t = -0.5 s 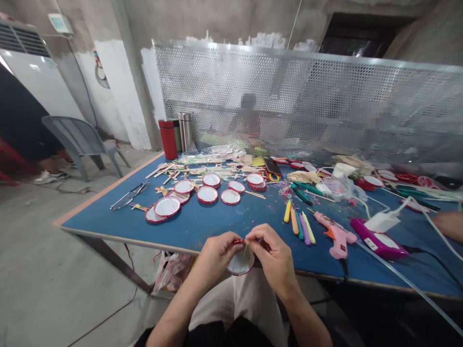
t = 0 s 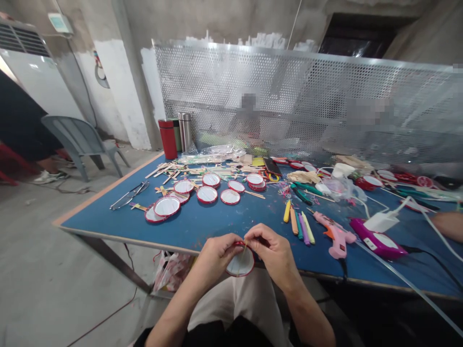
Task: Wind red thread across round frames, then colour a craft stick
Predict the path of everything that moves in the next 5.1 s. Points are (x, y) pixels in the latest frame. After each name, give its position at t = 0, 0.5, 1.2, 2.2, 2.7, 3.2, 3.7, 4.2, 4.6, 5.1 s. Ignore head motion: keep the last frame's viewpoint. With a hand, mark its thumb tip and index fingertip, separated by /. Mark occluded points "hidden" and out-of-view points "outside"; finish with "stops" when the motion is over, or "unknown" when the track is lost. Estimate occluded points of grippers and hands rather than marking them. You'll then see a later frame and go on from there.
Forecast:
thin thread strand: hidden hidden hidden hidden hidden hidden (282, 189) (243, 235) stops
left hand: (240, 246)/(247, 250) (241, 246)/(247, 250) (241, 247)/(247, 253) (245, 242)/(245, 242) (243, 243)/(244, 244) (244, 242)/(243, 244) (242, 242)/(243, 245) (239, 242)/(243, 234) (240, 245)/(239, 246) (238, 243)/(239, 246)
right hand: (247, 238)/(246, 244) (249, 239)/(247, 244) (265, 222)/(263, 223) (255, 238)/(250, 241) unknown

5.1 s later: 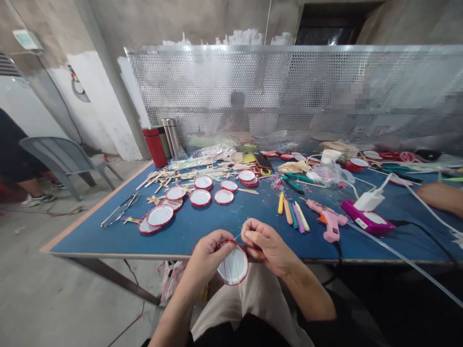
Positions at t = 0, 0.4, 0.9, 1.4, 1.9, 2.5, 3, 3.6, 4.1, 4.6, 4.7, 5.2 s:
red-rimmed round frame: (232, 263) (234, 260) (234, 257) (234, 257) (236, 256) (236, 257) (238, 260) (237, 261) (245, 234) (248, 203) (249, 203) (245, 211)
thin thread strand: (237, 236) (240, 245) (241, 259) (241, 259) (245, 255) hidden hidden hidden hidden hidden hidden hidden
left hand: (234, 242)/(235, 245) (232, 240)/(234, 243) (231, 238)/(233, 240) (231, 238)/(233, 240) (231, 238)/(233, 240) (235, 240)/(236, 235) (236, 243)/(238, 233) (237, 244)/(239, 233) (241, 211)/(240, 219) (238, 210)/(235, 208) (240, 206)/(235, 203) (239, 204)/(234, 198)
right hand: (243, 233)/(248, 235) (246, 250)/(248, 257) (246, 273)/(248, 282) (246, 267)/(247, 277) (257, 261)/(253, 266) (244, 247)/(240, 249) (243, 238)/(240, 245) (249, 234)/(245, 239) (252, 223)/(250, 226) (257, 198)/(255, 201) (257, 197)/(255, 201) (252, 204)/(251, 207)

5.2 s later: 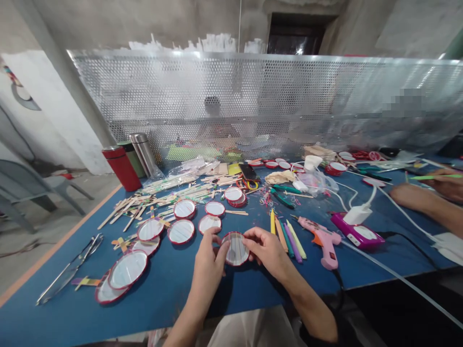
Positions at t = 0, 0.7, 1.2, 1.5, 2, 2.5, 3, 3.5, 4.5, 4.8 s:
red-rimmed round frame: (236, 249) (237, 259) (237, 259) (236, 259) (236, 259) (236, 256) (235, 254) (242, 224) (222, 207) (222, 207)
left hand: (228, 241)/(221, 231) (225, 247)/(228, 247) (224, 248)/(228, 249) (228, 246)/(230, 243) (228, 246)/(228, 245) (228, 244)/(229, 240) (217, 241)/(212, 232) (193, 239)/(203, 240) (230, 254)/(232, 267) (238, 260)/(235, 275)
right hand: (243, 239)/(241, 242) (240, 248)/(241, 251) (242, 247)/(243, 252) (241, 247)/(242, 253) (241, 246)/(242, 252) (242, 244)/(238, 240) (241, 241)/(238, 239) (242, 217)/(242, 216) (276, 264)/(290, 289) (276, 264)/(281, 283)

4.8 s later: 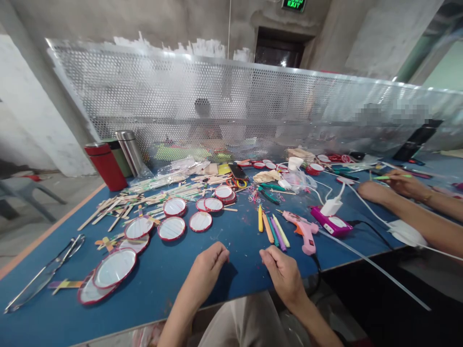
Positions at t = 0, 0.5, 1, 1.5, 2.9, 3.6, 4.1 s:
yellow marker: (260, 218) (260, 218) (260, 218) (260, 218) (221, 213) (210, 210) (212, 211)
left hand: (228, 249)/(225, 265) (204, 252)/(207, 274) (230, 266)/(221, 282) (231, 268)/(224, 285) (232, 269)/(226, 286) stops
right hand: (263, 251)/(267, 268) (253, 275)/(258, 275) (253, 272)/(255, 270) (270, 213)/(269, 218) (229, 212)/(227, 214) (216, 211)/(213, 210) (216, 211)/(215, 212)

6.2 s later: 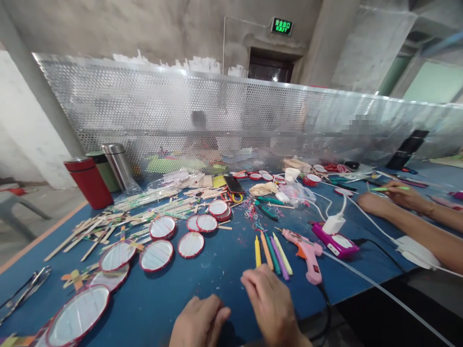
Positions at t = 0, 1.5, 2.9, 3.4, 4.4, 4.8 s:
yellow marker: (258, 252) (258, 252) (258, 262) (250, 266) (248, 252) (248, 252)
orange marker: (267, 251) (267, 251) hidden hidden (257, 240) (258, 239)
wooden craft stick: (225, 227) (226, 230) (215, 317) (209, 304) (211, 296) (210, 298)
left hand: (223, 308)/(218, 321) (226, 311)/(219, 330) (217, 293)/(215, 308) (212, 288)/(213, 295) (217, 293)/(218, 304) (216, 293)/(217, 304)
right hand: (246, 277)/(242, 281) (225, 231)/(228, 230) (261, 259)/(258, 264) (256, 250)/(255, 254) (266, 251)/(263, 248) (266, 256)/(259, 244)

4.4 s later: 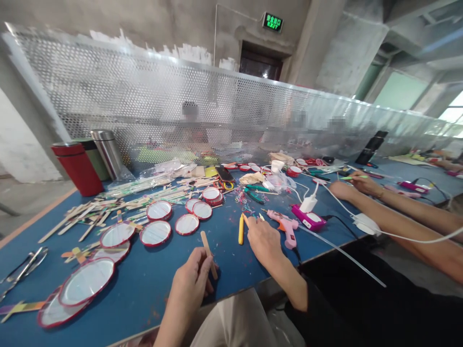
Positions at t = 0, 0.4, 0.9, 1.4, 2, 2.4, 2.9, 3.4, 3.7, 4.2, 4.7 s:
orange marker: (246, 220) (247, 218) (241, 234) (238, 262) (233, 260) (236, 258) stops
right hand: (254, 226)/(251, 225) (254, 230)/(248, 221) (242, 234)/(240, 228) (224, 250)/(224, 248) (220, 249)/(220, 244) (223, 247)/(223, 246) stops

